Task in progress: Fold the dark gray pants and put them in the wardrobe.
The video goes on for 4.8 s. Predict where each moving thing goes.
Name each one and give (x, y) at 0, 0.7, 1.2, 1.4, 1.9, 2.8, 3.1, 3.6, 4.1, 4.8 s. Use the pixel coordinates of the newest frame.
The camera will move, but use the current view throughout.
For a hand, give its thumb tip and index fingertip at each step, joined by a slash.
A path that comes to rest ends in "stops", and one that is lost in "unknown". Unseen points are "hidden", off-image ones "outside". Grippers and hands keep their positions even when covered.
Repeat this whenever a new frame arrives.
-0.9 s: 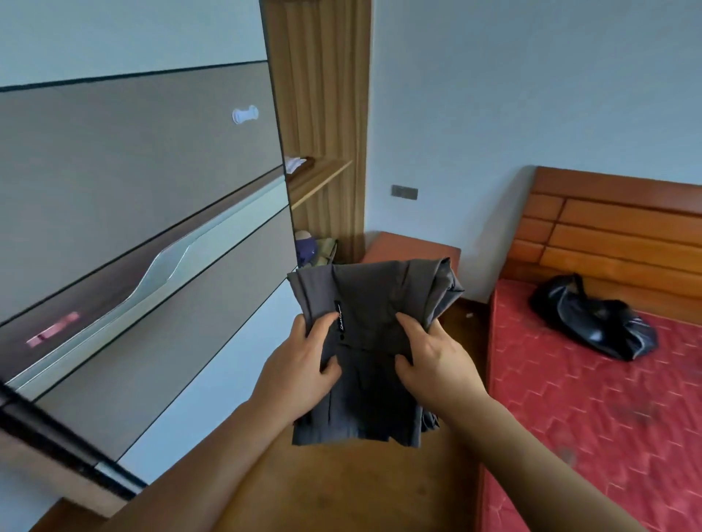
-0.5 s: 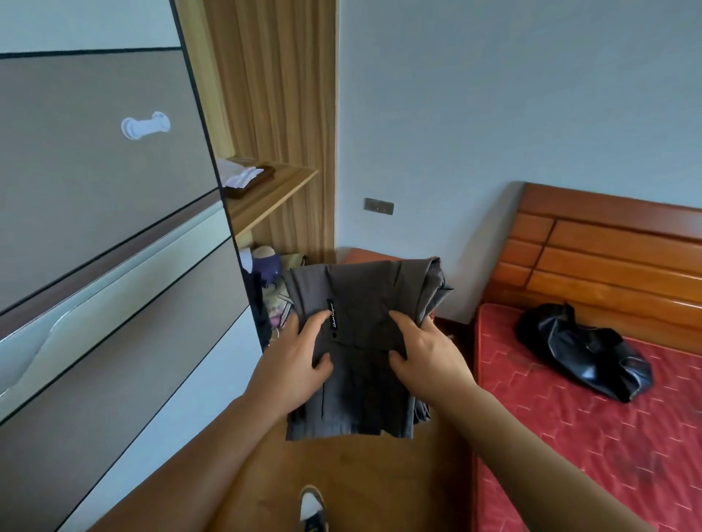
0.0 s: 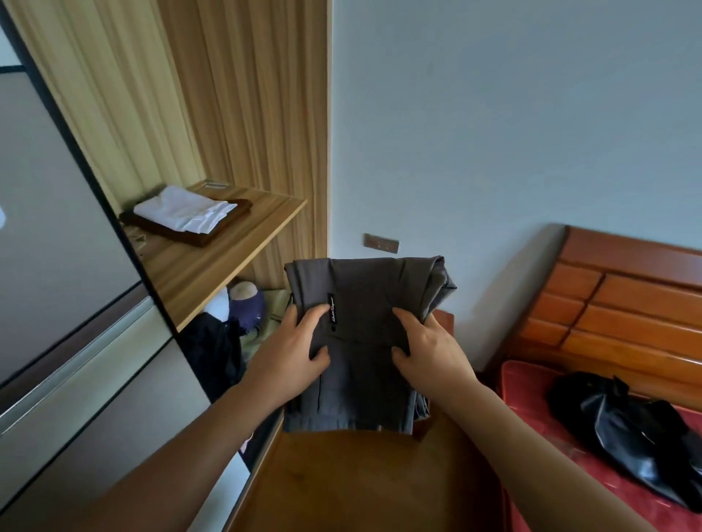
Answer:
folded dark gray pants: (361, 342) (285, 222) (213, 216) (182, 213) (85, 213) (69, 253) (77, 234) (85, 237) stops
left hand: (327, 345)/(327, 302) (261, 240)/(244, 216) (190, 236)/(169, 217) (154, 235)/(127, 217) (44, 235)/(9, 225) (51, 265)/(13, 265) (67, 259)/(30, 261) (151, 233)/(136, 240) (223, 217)/(209, 223) (73, 209)/outside
right hand: (391, 340)/(395, 301) (301, 225)/(288, 207) (235, 216)/(214, 202) (203, 208)/(181, 196) (114, 208)/(89, 197) (68, 256)/(55, 252) (104, 243)/(94, 243) (183, 205)/(177, 204) (259, 181)/(258, 182) (201, 146)/(208, 145)

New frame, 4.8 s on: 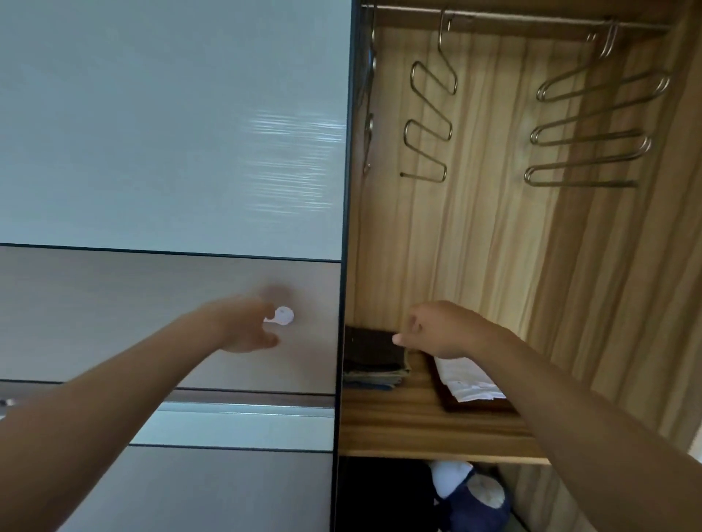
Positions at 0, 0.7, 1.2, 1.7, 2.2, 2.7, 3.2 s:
sliding wardrobe door: (170, 274) (179, 269) (268, 274) (383, 268) (457, 268) (522, 272) (540, 269)
left hand: (279, 335)/(275, 312) (238, 330)/(256, 265) (309, 340)/(338, 270) (412, 335)/(450, 276) (454, 328)/(488, 268) (519, 329)/(553, 270) (544, 330)/(579, 272)
right hand: (391, 336)/(414, 336) (338, 263)/(358, 227) (419, 270)/(440, 232) (491, 298)/(514, 250) (553, 316)/(590, 258) (606, 307)/(653, 264) (635, 306)/(676, 266)

